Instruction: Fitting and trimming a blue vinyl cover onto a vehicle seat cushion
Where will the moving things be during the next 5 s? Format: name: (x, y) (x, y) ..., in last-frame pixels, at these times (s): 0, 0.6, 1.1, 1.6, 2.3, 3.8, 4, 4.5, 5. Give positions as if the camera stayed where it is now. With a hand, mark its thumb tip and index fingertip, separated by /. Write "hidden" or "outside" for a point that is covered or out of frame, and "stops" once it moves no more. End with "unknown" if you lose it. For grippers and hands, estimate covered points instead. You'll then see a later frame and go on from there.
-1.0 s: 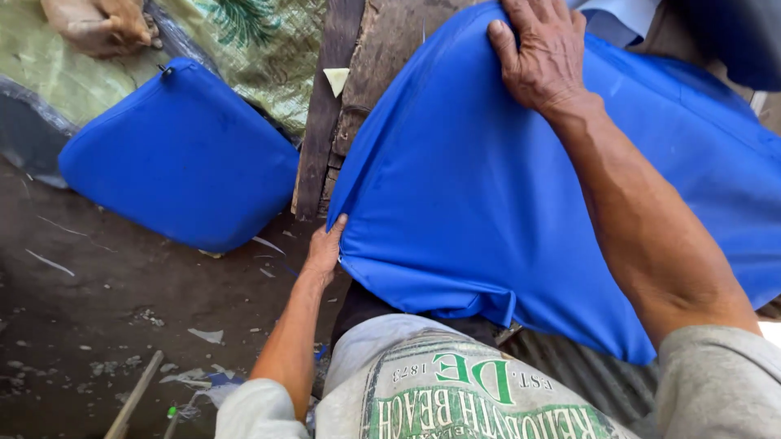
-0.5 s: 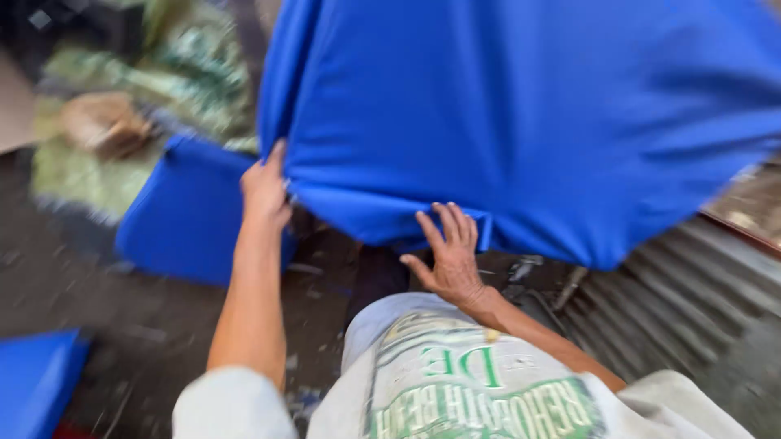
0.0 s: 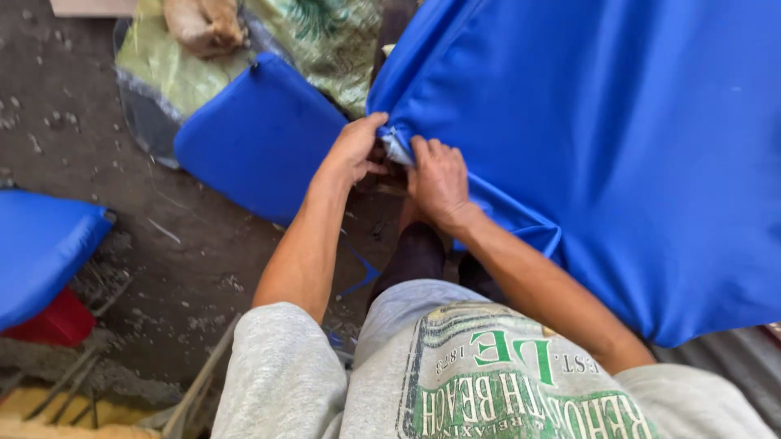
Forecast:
large seat cushion with blue vinyl cover: (622, 122) (607, 121) (597, 126) (572, 93) (440, 119) (488, 89) (530, 88) (579, 93) (655, 111)
left hand: (395, 116)/(381, 127) (389, 155)/(391, 149) (387, 144)/(393, 147) (387, 141)/(394, 144) (381, 174)/(376, 164) (396, 145)/(404, 144) (391, 136)/(396, 136) (391, 112)/(376, 103) (380, 119)/(382, 121)
right hand: (408, 173)/(414, 143) (391, 196)/(389, 182) (392, 201)/(389, 185) (395, 137)/(385, 126) (357, 133)/(371, 135) (384, 189)/(381, 176) (408, 199)/(408, 180) (433, 199)/(427, 191) (494, 223)/(505, 202)

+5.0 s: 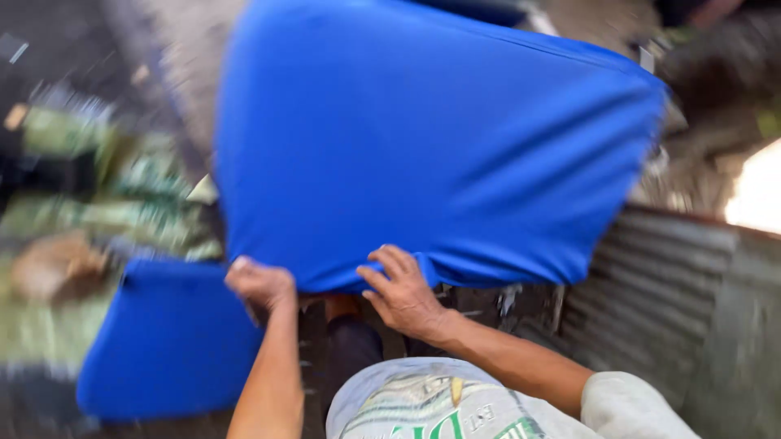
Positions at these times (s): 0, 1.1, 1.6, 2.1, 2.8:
large seat cushion with blue vinyl cover: (421, 140) (459, 179) (432, 191) (442, 204) (448, 213)
left hand: (239, 266)/(245, 265) (419, 293)/(388, 293) (404, 296)/(403, 296) (430, 291)/(430, 265) (442, 295)/(424, 268)
right hand: (368, 290)/(363, 270) (565, 269)/(565, 265) (572, 268)/(568, 265) (573, 270)/(577, 274) (421, 250)/(425, 249)

